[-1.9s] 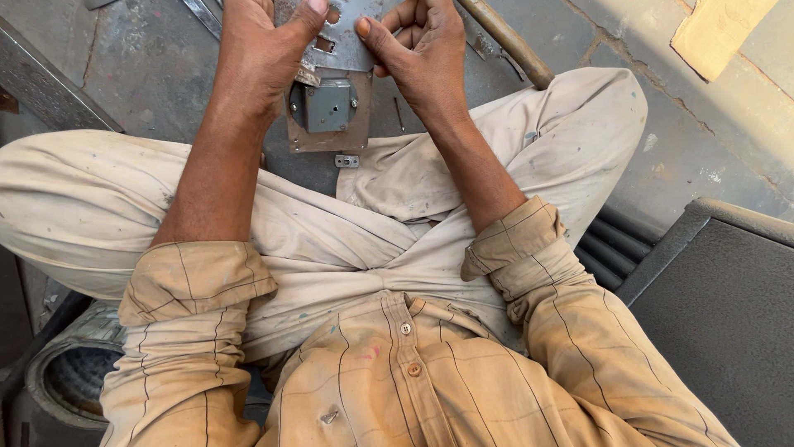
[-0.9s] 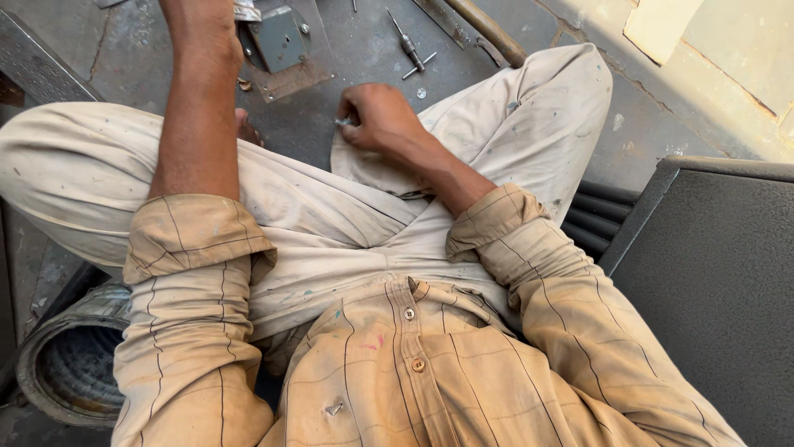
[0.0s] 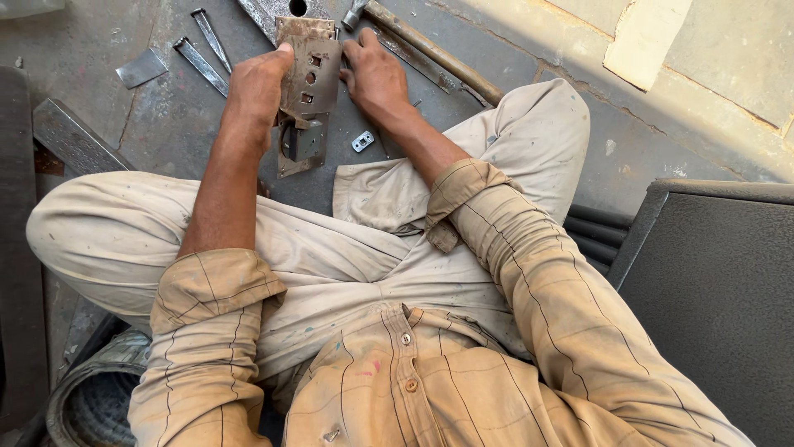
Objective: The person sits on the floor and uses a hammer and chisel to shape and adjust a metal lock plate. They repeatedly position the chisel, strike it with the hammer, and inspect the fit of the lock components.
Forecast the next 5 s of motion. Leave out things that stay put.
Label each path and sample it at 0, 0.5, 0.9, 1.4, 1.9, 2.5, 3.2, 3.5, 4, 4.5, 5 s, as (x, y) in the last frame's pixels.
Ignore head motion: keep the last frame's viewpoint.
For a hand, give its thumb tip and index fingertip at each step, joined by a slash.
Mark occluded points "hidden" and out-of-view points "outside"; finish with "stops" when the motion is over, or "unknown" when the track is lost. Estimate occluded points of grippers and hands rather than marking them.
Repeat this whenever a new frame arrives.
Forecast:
long metal lock plate with lock box: (303, 118) (300, 109) (302, 109) (317, 120) (333, 140) (323, 139) (215, 72) (255, 99) (325, 148) (334, 102) (336, 112)
small cover plate with three holes: (310, 77) (305, 66) (305, 66) (316, 69) (338, 92) (328, 90) (321, 139) (340, 172) stops
small screw: hidden hidden hidden hidden hidden hidden hidden hidden hidden (352, 64) (338, 70)
left hand: (285, 45)/(301, 57) (266, 30)/(294, 33) (266, 25)/(294, 29) (304, 45)/(311, 46) (329, 67)/(334, 65) (287, 40)/(324, 58) (115, 13)/(130, 17) (193, 29)/(214, 32) (304, 73)/(326, 96) (289, 31)/(345, 46) (307, 48)/(350, 53)
right hand: (341, 69)/(343, 46) (345, 55)/(342, 51) (343, 59)/(345, 55) (350, 59)/(352, 57) (372, 80)/(375, 76) (362, 83)/(364, 82) (346, 121)/(349, 121) (349, 94)/(354, 96) (340, 95)/(335, 91) (359, 72)/(354, 58) (346, 77)/(342, 67)

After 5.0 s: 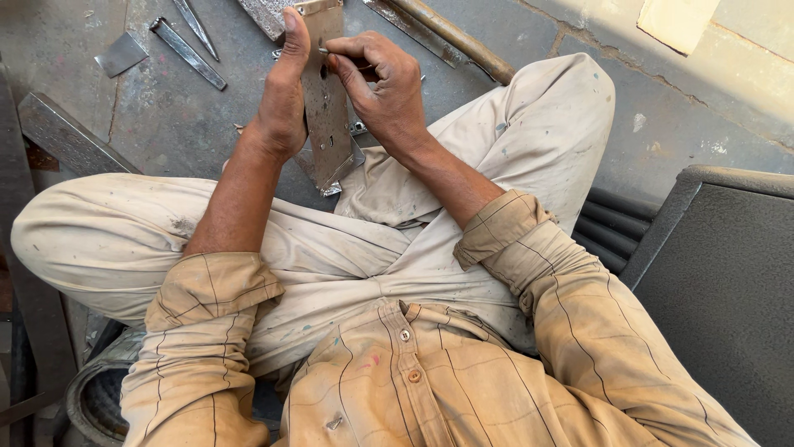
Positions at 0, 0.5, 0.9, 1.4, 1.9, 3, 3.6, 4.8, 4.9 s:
long metal lock plate with lock box: (325, 97) (328, 103) (336, 48) (331, 31) (334, 27) (331, 101) (337, 105) (349, 100) (346, 100)
left hand: (284, 28)/(339, 26) (308, 48)/(334, 38) (333, 57)/(328, 19) (333, 51)/(323, 20) (330, 45)/(324, 17) (320, 68)/(304, 25) (345, 85)/(343, 65) (345, 82)/(342, 74) (341, 78)/(343, 68)
right hand: (334, 57)/(328, 46) (336, 53)/(333, 59) (345, 44)/(338, 82) (340, 49)/(338, 81) (341, 44)/(344, 87) unknown

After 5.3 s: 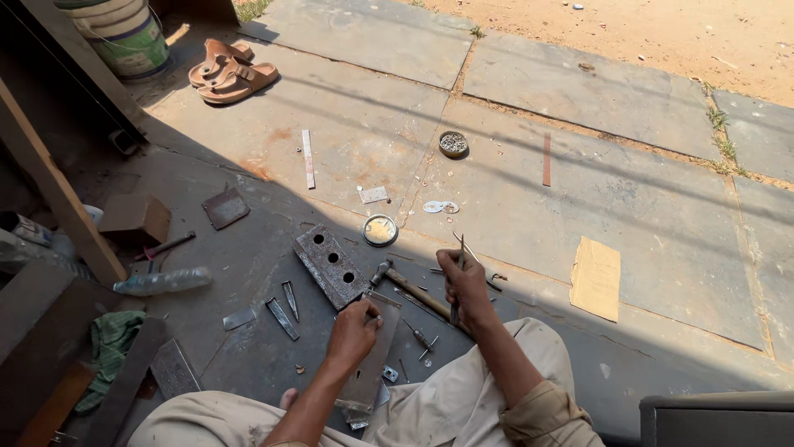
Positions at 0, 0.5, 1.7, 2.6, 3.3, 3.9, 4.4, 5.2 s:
long metal lock plate with lock box: (375, 354) (311, 391) (329, 440) outside outside outside outside outside
screwdriver: (459, 276) (335, 394) (363, 392) (366, 396) (357, 409) (330, 432) (323, 433) (328, 408)
left hand: (380, 320)/(376, 315) (309, 414)/(289, 359) (346, 432)/(331, 389) (322, 409)/(337, 403) (321, 413)/(320, 416) (297, 420)/(297, 431) (293, 422)/(303, 427) (295, 395)/(314, 401)
right hand: (442, 255)/(440, 259) (319, 406)/(322, 397) (346, 391)/(348, 413) (348, 395)/(346, 415) (340, 415)/(341, 421) (314, 430)/(329, 431) (309, 435)/(321, 432) (308, 412)/(314, 396)

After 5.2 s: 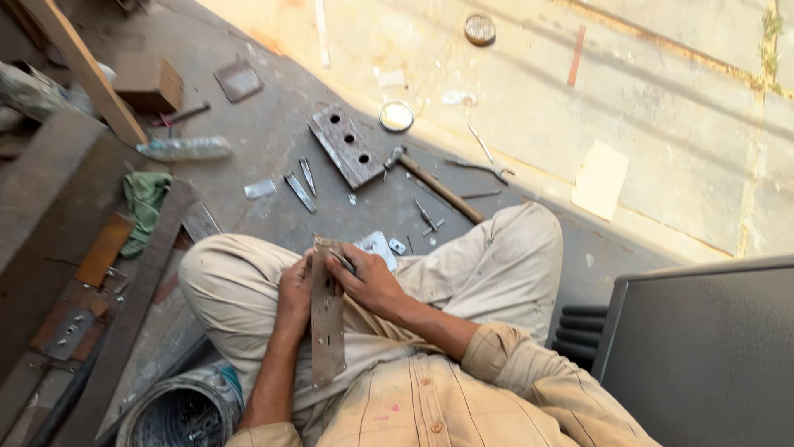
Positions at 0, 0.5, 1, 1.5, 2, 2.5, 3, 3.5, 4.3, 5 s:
long metal lock plate with lock box: (328, 313) (323, 291) (322, 288) (324, 291) (326, 302) (333, 307) (335, 303) (340, 303) (343, 307) (337, 319)
screwdriver: (344, 261) (339, 264) (342, 261) (341, 261) (381, 255) (362, 271) (359, 267) (358, 265) (359, 266) (355, 275)
left hand: (313, 254)/(329, 262) (315, 251)/(327, 255) (320, 254)/(328, 254) (324, 254)/(328, 251) (316, 267)/(332, 257) (329, 271)/(334, 257) (321, 261)/(329, 266) (326, 260)/(330, 266) (329, 271)/(332, 276) (336, 281)/(340, 267)
right hand: (328, 260)/(331, 251) (328, 264)/(338, 259) (327, 263)/(337, 264) (327, 265)/(339, 269) (377, 272)/(369, 262) (388, 278)/(374, 265) (385, 269)/(373, 260) (381, 266)/(373, 260) (382, 269)/(372, 259) (366, 269)/(376, 275)

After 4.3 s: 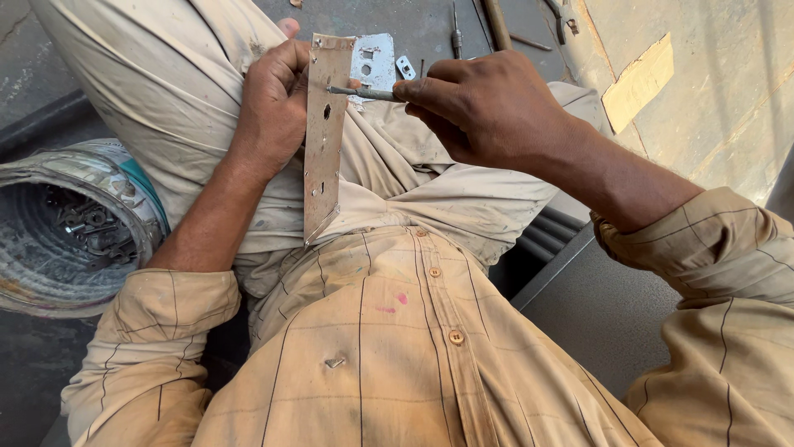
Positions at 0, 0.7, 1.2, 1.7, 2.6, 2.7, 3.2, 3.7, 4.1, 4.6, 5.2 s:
long metal lock plate with lock box: (325, 137) (311, 148) (314, 147) (318, 149) (320, 134) (320, 134) (322, 139) (319, 135) (319, 138) (322, 125) (318, 108)
screwdriver: (378, 94) (364, 102) (362, 104) (371, 103) (370, 93) (370, 99) (386, 111) outside outside (468, 31) (363, 104)
small screw: (328, 88) hidden hidden hidden (319, 84) (317, 86) (321, 92) (319, 89) (317, 80) (314, 69) (310, 57)
small screw: hidden hidden hidden outside outside outside hidden hidden hidden (442, 31) (328, 112)
left hand: (316, 74)/(323, 85) (323, 93)/(334, 75) (323, 89)/(343, 77) (328, 80)/(342, 82) (332, 89)/(336, 29) (332, 89)/(333, 27) (334, 93)/(344, 35) (323, 88)/(338, 45) (315, 95)/(344, 66) (275, 51)/(305, 23) (267, 45)/(337, 52)
right hand: (412, 114)/(401, 91) (384, 101)/(391, 114) (383, 107)/(391, 117) (385, 98)/(390, 120) (393, 123)/(391, 100) (387, 101)/(393, 112) (395, 92)/(397, 108) outside/(427, 17) outside (434, 37)/(432, 27) (333, 124)/(335, 108)

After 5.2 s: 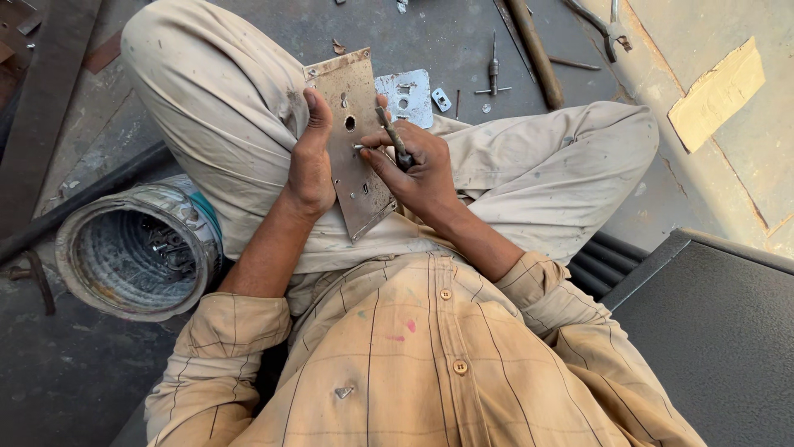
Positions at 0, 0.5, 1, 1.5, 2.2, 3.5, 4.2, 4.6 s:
long metal lock plate with lock box: (351, 143) (359, 145) (368, 155) (369, 157) (373, 154) (273, 146) (311, 155) (306, 124)
screwdriver: (395, 137) (389, 147) (386, 139) (389, 139) (397, 129) (398, 161) (337, 162) (328, 153)
small screw: (344, 99) (351, 102) hidden hidden hidden (279, 89) hidden hidden
small screw: (357, 147) (364, 149) hidden hidden hidden (283, 154) hidden hidden
left hand: (305, 92)/(370, 92) (320, 106)/(376, 100) (345, 116)/(337, 70) (345, 116)/(339, 70) (362, 115)/(336, 64) (228, 81)/(311, 83) (329, 151)/(344, 109) (311, 146)/(298, 146)
right hand: (367, 156)/(369, 142) (368, 157)/(377, 149) (373, 149)/(396, 156) (371, 149)/(397, 161) (377, 142)/(393, 140) (393, 179)/(395, 168) (328, 168)/(334, 150) (324, 164)/(328, 153)

